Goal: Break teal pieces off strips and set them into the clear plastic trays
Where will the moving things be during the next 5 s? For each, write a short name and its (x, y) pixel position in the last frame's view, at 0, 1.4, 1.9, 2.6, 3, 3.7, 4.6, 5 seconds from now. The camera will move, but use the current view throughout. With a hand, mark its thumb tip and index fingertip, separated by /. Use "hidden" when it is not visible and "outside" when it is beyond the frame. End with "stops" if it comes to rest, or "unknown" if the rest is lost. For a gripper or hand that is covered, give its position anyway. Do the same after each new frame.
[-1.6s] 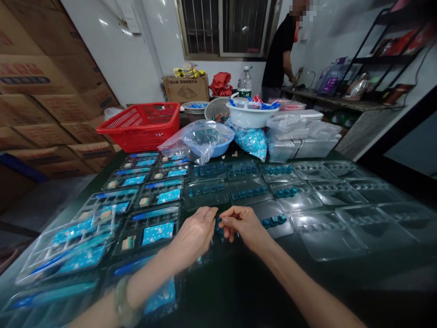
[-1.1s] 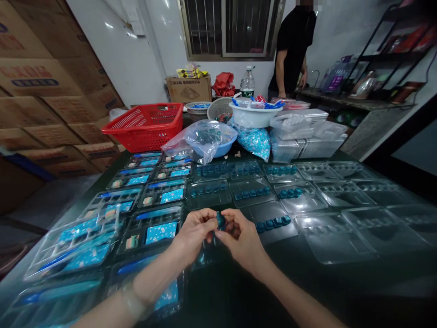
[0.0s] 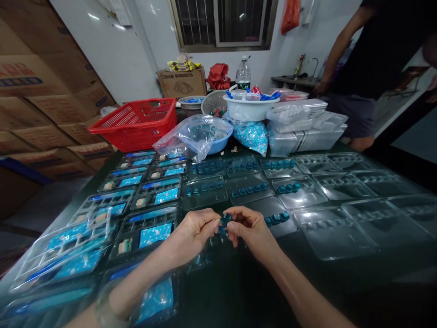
teal plastic piece: (224, 223) (207, 75) hidden hidden hidden hidden hidden hidden
teal plastic piece: hidden hidden (187, 228) (205, 231) (225, 241) hidden (312, 178) (299, 181)
right hand: (229, 225)/(225, 214) (209, 79)/(208, 70) (214, 215)/(207, 212) (210, 241)/(205, 235) (231, 252)/(232, 242) (294, 223)/(291, 210) (319, 180)/(315, 177) (307, 180)/(301, 180)

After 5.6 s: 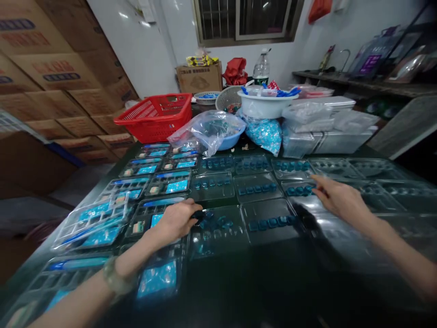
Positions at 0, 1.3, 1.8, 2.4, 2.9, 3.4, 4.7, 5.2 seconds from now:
teal plastic piece: (199, 215) (333, 179) (320, 188) (325, 187) stops
teal plastic piece: hidden hidden hidden (202, 220) (234, 228) (248, 248) (314, 225) (319, 219)
left hand: (198, 218)/(204, 210) (245, 192)/(241, 187) unknown
right hand: (316, 187)/(313, 176) (339, 183)/(332, 178) (331, 188)/(325, 188) (310, 201)/(305, 185) (237, 242)/(234, 228) (250, 255)/(251, 258) (322, 229)/(318, 224) (316, 222)/(315, 222)

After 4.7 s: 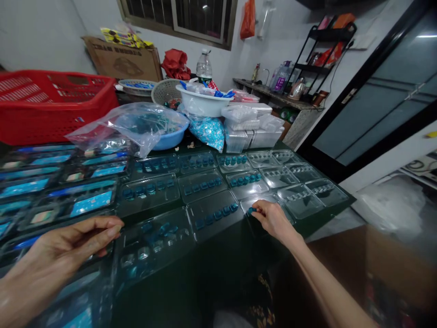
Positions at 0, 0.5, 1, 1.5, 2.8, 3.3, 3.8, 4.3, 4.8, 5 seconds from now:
teal plastic piece: hidden hidden hidden (123, 262) (260, 204) (258, 206) stops
teal plastic piece: hidden hidden hidden hidden hidden hidden hidden (147, 244) (148, 239) (181, 240)
right hand: (255, 212)/(252, 209) (250, 207)/(251, 207) (253, 212)/(252, 217) (253, 213)/(251, 195) (260, 208)/(259, 199) (262, 203)/(259, 207) (267, 208)/(261, 209) (262, 211)/(257, 203) (244, 227)/(238, 214) (198, 256)/(190, 236)

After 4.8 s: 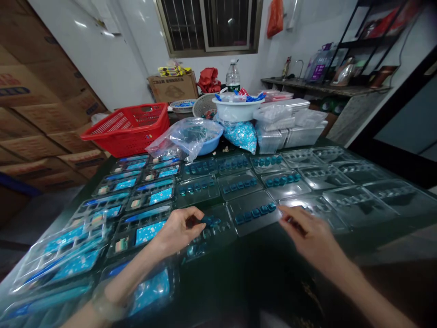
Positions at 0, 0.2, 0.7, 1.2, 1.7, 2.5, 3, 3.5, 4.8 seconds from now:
teal plastic piece: (202, 221) (230, 223) (262, 218) (316, 202) (309, 203) (305, 207) stops
teal plastic piece: hidden hidden hidden hidden hidden hidden (212, 218) (225, 219) (270, 222)
left hand: (206, 224)/(205, 223) (230, 229)/(224, 223) (270, 223)/(258, 224) (278, 212)/(277, 216) (218, 202)/(219, 203) (206, 211)/(207, 207) (213, 223)/(218, 221) (223, 226)/(228, 219) (268, 230)/(263, 231)
right hand: (284, 222)/(277, 209) (243, 239)/(236, 221) (268, 233)/(261, 221) (319, 208)/(315, 202) (314, 205)/(311, 205) (309, 207)/(303, 207) (315, 207)/(310, 197) (239, 226)/(233, 215) (264, 223)/(266, 229)

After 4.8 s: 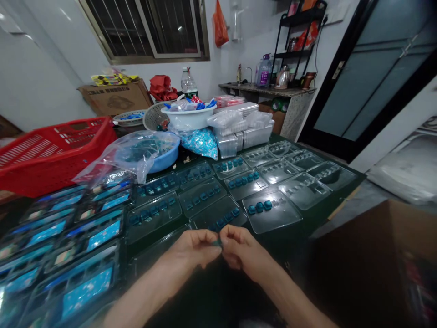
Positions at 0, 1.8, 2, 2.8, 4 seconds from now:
teal plastic piece: (219, 243) (275, 205) stops
teal plastic piece: hidden (169, 253) (165, 254) (192, 240) (216, 230)
left hand: (223, 250)/(221, 251) (167, 241)/(171, 235) (168, 260)/(177, 249) (192, 243)/(190, 235) (213, 233)/(213, 230)
right hand: (221, 240)/(225, 246) (277, 204)/(275, 207) (278, 203)/(277, 193) (198, 244)/(197, 244) (220, 238)/(217, 229)

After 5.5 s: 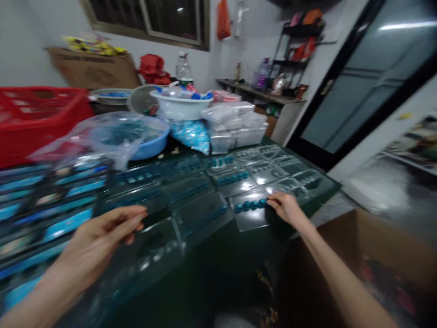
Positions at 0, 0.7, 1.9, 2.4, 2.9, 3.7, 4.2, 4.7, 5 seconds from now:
teal plastic piece: hidden (103, 299) (291, 184) (278, 191) (271, 200) stops
teal plastic piece: hidden hidden hidden hidden (107, 293) (124, 291) (114, 291) (121, 295) (122, 302)
left hand: (148, 222)/(149, 213) (110, 302)/(105, 315) unknown
right hand: (271, 201)/(269, 204) (259, 216)/(259, 200) (291, 188)/(286, 184) (278, 190)/(278, 194) (279, 197)/(281, 184) (146, 296)/(139, 301) (122, 293)/(119, 298) (125, 296)/(129, 300) (129, 302)/(137, 303)

